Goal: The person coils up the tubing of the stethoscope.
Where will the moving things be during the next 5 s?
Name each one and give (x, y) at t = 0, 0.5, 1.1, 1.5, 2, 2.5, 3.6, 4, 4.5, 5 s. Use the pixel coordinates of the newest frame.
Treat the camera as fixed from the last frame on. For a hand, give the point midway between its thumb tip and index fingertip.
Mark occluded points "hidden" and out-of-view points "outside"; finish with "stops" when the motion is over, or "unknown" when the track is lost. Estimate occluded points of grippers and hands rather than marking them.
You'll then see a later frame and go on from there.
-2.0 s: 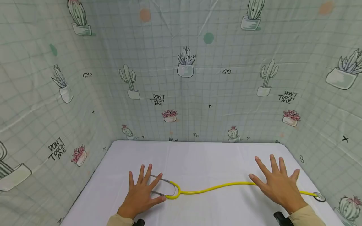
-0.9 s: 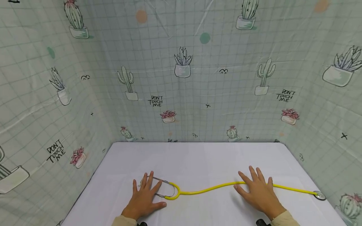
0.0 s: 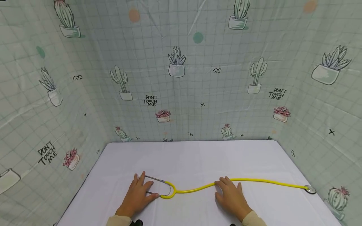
yellow stethoscope: (199, 189) (199, 189) (199, 188) (198, 191) (193, 192) (192, 193) (195, 182) (199, 176) (202, 173) (207, 168)
left hand: (158, 187) (150, 182) (146, 181) (147, 180) (146, 184) (144, 189) (149, 182) (157, 179) (162, 177) (167, 175)
right hand: (216, 187) (215, 186) (213, 188) (208, 189) (197, 192) (197, 191) (202, 183) (205, 180) (209, 176) (217, 171)

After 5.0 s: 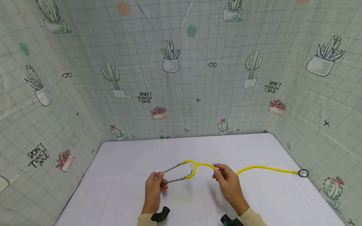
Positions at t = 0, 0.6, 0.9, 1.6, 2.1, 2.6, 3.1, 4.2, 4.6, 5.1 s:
yellow stethoscope: (204, 164) (205, 160) (204, 159) (195, 170) (196, 172) (197, 173) (199, 172) (198, 167) stops
left hand: (165, 172) (166, 175) (169, 176) (171, 177) (172, 176) (172, 176) (173, 174) (172, 170) stops
right hand: (214, 167) (214, 157) (212, 155) (197, 159) (193, 161) (192, 163) (193, 164) (191, 165) (191, 165) (190, 167)

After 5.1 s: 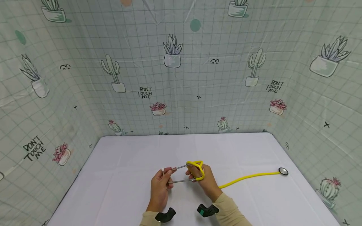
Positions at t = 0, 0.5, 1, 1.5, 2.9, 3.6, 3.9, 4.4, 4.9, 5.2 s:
yellow stethoscope: (198, 164) (198, 165) (192, 161) (186, 155) (183, 171) (191, 175) (193, 174) (195, 175) stops
left hand: (173, 168) (174, 168) (170, 166) (165, 165) (160, 167) (170, 168) (174, 170) (177, 171) stops
right hand: (189, 165) (189, 167) (188, 172) (187, 178) (201, 179) (198, 173) (199, 168) stops

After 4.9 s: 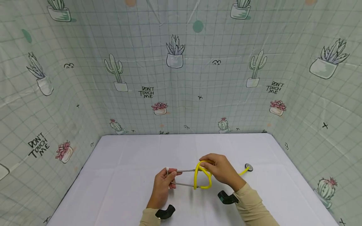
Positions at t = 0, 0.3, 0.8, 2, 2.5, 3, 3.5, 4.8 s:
yellow stethoscope: (197, 173) (198, 175) (190, 170) (184, 164) (187, 166) (191, 165) (194, 166) (191, 165)
left hand: (178, 170) (179, 171) (172, 167) (165, 166) (168, 165) (172, 163) stops
right hand: (201, 162) (200, 165) (194, 166) (195, 172) (196, 178) (198, 180) (200, 181) (200, 184)

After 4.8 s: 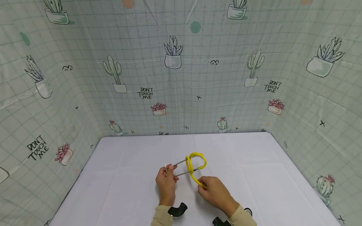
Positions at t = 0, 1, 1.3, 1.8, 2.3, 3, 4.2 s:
yellow stethoscope: (190, 165) (195, 168) (197, 169) (200, 173) (205, 179) (202, 178) (202, 178)
left hand: (174, 165) (179, 165) (181, 166) (185, 168) (190, 170) stops
right hand: (199, 183) (207, 175) (207, 173) (208, 170) (209, 169) (209, 166) (207, 162)

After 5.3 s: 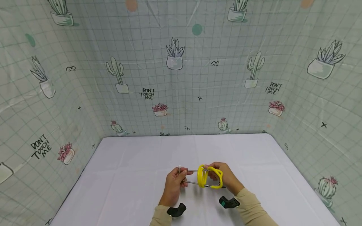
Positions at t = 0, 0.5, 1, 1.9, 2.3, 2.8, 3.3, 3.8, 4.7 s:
yellow stethoscope: (203, 176) (200, 174) (194, 166) (192, 166) (189, 165) (191, 165) (190, 165) (192, 167) (196, 167)
left hand: (189, 169) (186, 167) (179, 164) (178, 165) (175, 164) (177, 164) (177, 165) (178, 166) (184, 167)
right hand: (206, 168) (208, 169) (207, 170) (200, 177) (198, 180) (201, 179) (198, 176) (200, 170) (210, 164)

